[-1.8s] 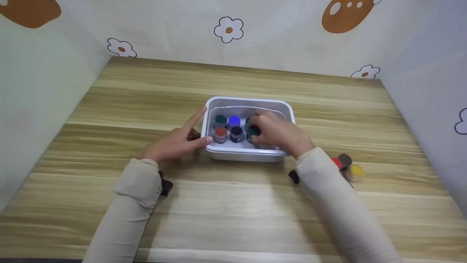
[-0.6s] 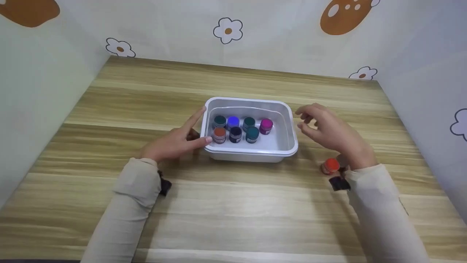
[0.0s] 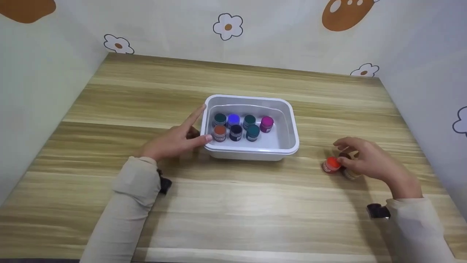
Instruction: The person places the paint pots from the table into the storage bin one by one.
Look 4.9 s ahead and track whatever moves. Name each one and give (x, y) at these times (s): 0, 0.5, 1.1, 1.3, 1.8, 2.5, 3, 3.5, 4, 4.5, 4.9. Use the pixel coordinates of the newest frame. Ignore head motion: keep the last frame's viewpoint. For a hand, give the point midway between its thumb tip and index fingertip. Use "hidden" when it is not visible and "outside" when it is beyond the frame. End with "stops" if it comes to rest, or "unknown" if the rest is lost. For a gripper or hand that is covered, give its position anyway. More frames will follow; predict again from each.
red-lidded paint pot: (331, 164) (332, 169) (335, 160) (336, 143) (283, 123) (269, 132) stops
right hand: (332, 155) (326, 168) (331, 162) (331, 147) (279, 128) (264, 137) (265, 136) (291, 118) (334, 147) (339, 163) (341, 158)

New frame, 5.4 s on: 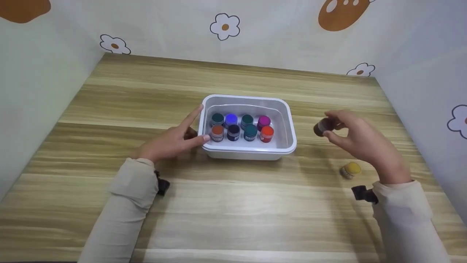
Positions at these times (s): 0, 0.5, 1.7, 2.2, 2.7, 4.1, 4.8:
dark brown paint pot: (323, 127) (253, 128) (218, 140) stops
yellow-lidded paint pot: (350, 170) (350, 170) (350, 170) (350, 170) hidden (350, 170) (347, 155)
right hand: (322, 127) (249, 133) (210, 148) (221, 138) (272, 128) (349, 171) (346, 157)

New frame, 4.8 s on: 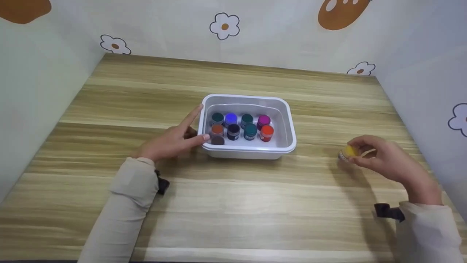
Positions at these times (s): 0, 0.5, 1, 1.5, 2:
yellow-lidded paint pot: (347, 153) (309, 127) (251, 133) (238, 138) (235, 140)
right hand: (346, 156) (305, 132) (250, 137) (233, 142) (233, 143)

